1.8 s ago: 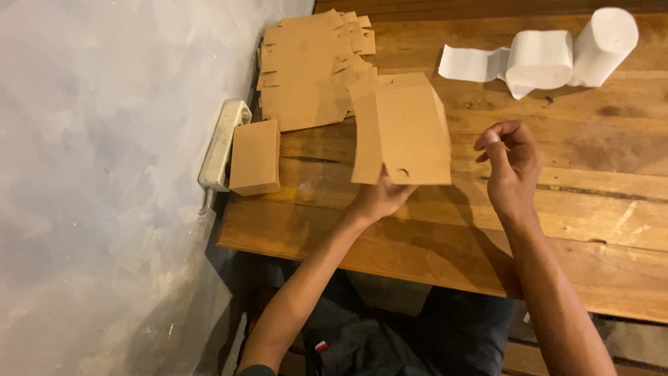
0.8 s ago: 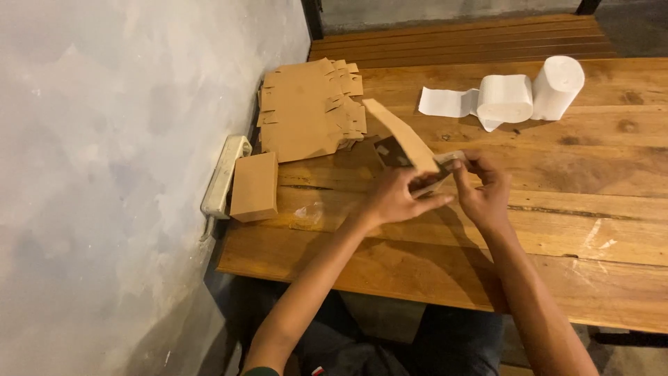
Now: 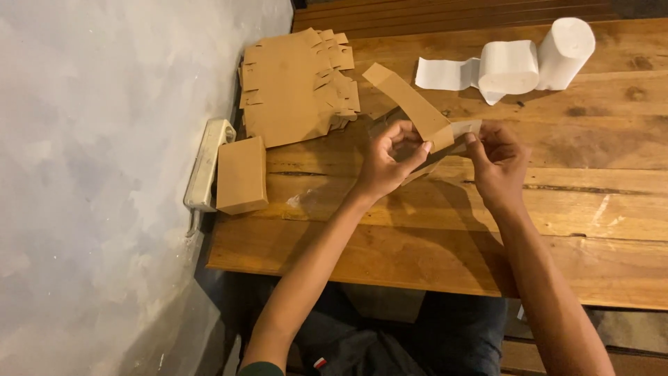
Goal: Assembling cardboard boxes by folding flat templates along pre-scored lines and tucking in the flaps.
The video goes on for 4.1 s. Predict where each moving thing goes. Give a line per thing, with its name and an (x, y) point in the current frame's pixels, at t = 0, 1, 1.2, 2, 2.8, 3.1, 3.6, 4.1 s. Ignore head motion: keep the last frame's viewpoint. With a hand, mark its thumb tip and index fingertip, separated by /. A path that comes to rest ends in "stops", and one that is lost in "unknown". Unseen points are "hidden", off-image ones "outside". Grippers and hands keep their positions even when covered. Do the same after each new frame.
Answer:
brown cardboard box with hinged lid: (421, 127) (406, 133) (405, 133) (405, 133) (406, 135) (404, 135) (405, 132) (401, 127)
left hand: (432, 147)/(427, 132) (436, 150)/(430, 140) (436, 151)/(432, 142) (441, 151)/(435, 144) (439, 153)/(435, 148) (438, 152)/(433, 146) (446, 159)/(435, 151) (435, 149)/(430, 151)
right hand: (468, 132)/(468, 131) (445, 144)/(446, 136) (443, 145)/(445, 138) (444, 143)/(448, 138) (439, 147)/(446, 142) (439, 150)/(444, 141) (433, 155)/(464, 141) (427, 158)/(452, 135)

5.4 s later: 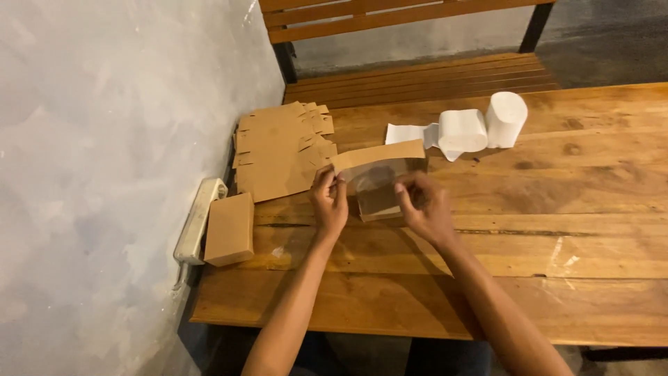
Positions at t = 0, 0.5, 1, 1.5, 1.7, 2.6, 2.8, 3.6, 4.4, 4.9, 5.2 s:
brown cardboard box with hinged lid: (382, 178) (413, 182) (419, 176) (415, 173) (416, 173) (417, 177) (419, 176) (425, 191) (422, 194) (423, 190) (421, 188)
left hand: (340, 176)/(343, 174) (369, 186)/(376, 180) (372, 187)/(370, 186) (377, 185)/(374, 182) (380, 189)/(375, 185) (378, 188)/(375, 182) (382, 191)/(379, 185) (374, 193)/(374, 186) (380, 200)/(373, 189) (376, 195)/(374, 187) (376, 192)/(376, 184)
right hand: (398, 187)/(396, 190) (383, 186)/(389, 194) (391, 188)/(399, 189) (395, 186)/(401, 186) (394, 189)/(397, 188) (389, 194)/(392, 193) (389, 192)/(393, 191) (389, 198)/(388, 184) (392, 197)/(393, 192) (390, 195)/(390, 195) (387, 191)/(390, 193)

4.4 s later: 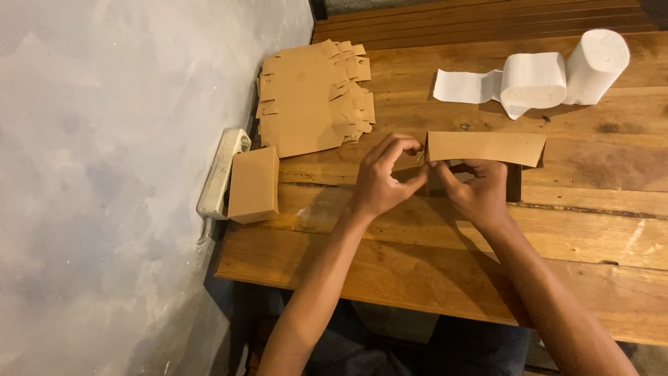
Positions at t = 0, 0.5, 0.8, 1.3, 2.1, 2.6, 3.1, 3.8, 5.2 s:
brown cardboard box with hinged lid: (481, 159) (484, 154) (482, 152) (478, 149) (420, 159) (420, 163) (433, 159) (447, 159) (441, 146)
left hand: (427, 164)/(421, 149) (422, 157)/(423, 148) (423, 153)/(425, 143) (422, 148)/(424, 145) (374, 133)/(374, 133) (376, 134)/(372, 131) (380, 137)/(379, 145) (401, 143)/(393, 158) (398, 135)/(397, 130)
right hand: (440, 160)/(442, 154) (440, 158)/(441, 158) (437, 153)/(440, 156) (432, 150)/(432, 153) (468, 162)/(450, 153) (465, 153)/(456, 150) (485, 138)/(477, 138) (496, 130)/(499, 137) (481, 140)/(506, 127)

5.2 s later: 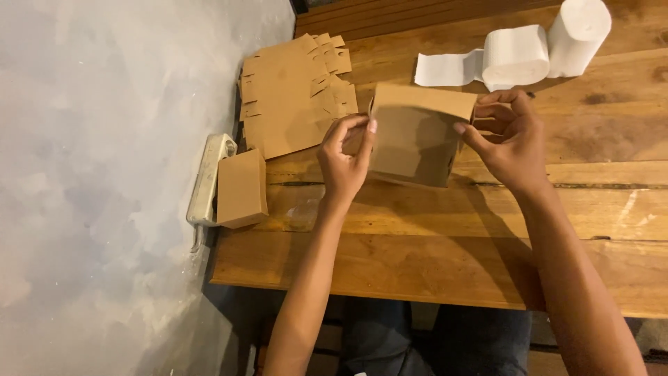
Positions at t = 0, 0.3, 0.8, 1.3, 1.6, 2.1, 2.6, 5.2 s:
brown cardboard box with hinged lid: (417, 134) (442, 104) (424, 113) (420, 120) (415, 122) (408, 137) (412, 135) (418, 56)
left hand: (372, 126)/(372, 121) (430, 181)/(357, 109) (430, 168)/(383, 110) (424, 165)/(388, 111) (421, 163)/(382, 123) (407, 154)/(382, 100) (418, 157)/(389, 107) unknown
right hand: (459, 124)/(483, 109) (478, 107)/(503, 94) (443, 135)/(458, 113) (437, 144)/(450, 123) (432, 156)/(444, 122) (411, 187)/(415, 123) (401, 180)/(413, 119) (303, 147)/(303, 143)

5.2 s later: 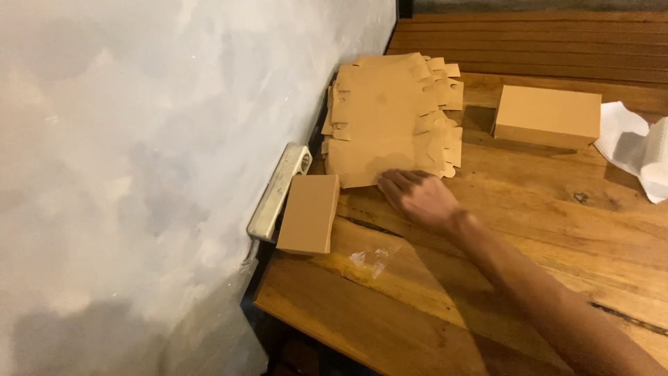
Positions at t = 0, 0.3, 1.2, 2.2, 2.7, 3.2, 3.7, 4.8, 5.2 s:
flat cardboard box template: (384, 120) (395, 135) (667, 228) (604, 297) (606, 302) (527, 295) (496, 293) (491, 269) (534, 285)
flat cardboard box template: hidden hidden (417, 186) (410, 178) (386, 113) (387, 121) stops
right hand: (383, 192)/(383, 187) (416, 208)/(411, 195) outside outside outside (647, 334)/(643, 306) (617, 263)/(616, 238) outside/(446, 350) (394, 352)/(421, 310)

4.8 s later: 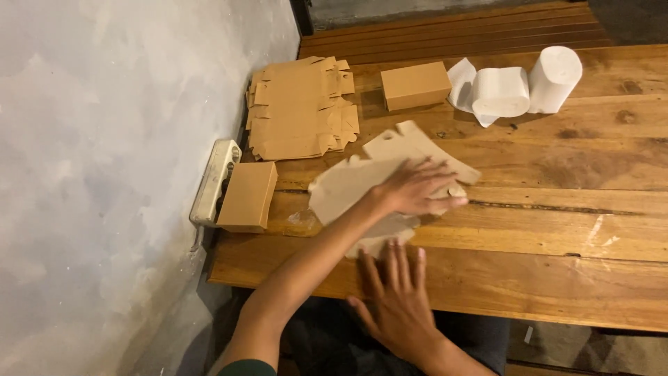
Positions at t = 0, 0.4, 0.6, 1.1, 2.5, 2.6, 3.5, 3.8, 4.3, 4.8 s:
flat cardboard box template: (388, 188) (414, 186) (411, 188) (410, 199) (390, 201) (389, 203) stops
left hand: (462, 203)/(465, 182) (489, 257)/(498, 227) (460, 227)/(466, 195) (423, 209)/(416, 170) (435, 232)/(437, 165) stops
right hand: (349, 299)/(364, 247) (335, 275)/(344, 228) (347, 292)/(347, 267) (486, 164)/(486, 169) (453, 174)/(455, 145) (450, 172)/(455, 141) (451, 240)/(449, 150) (446, 228)/(448, 147) (446, 178)/(463, 141) (447, 204)/(462, 140)

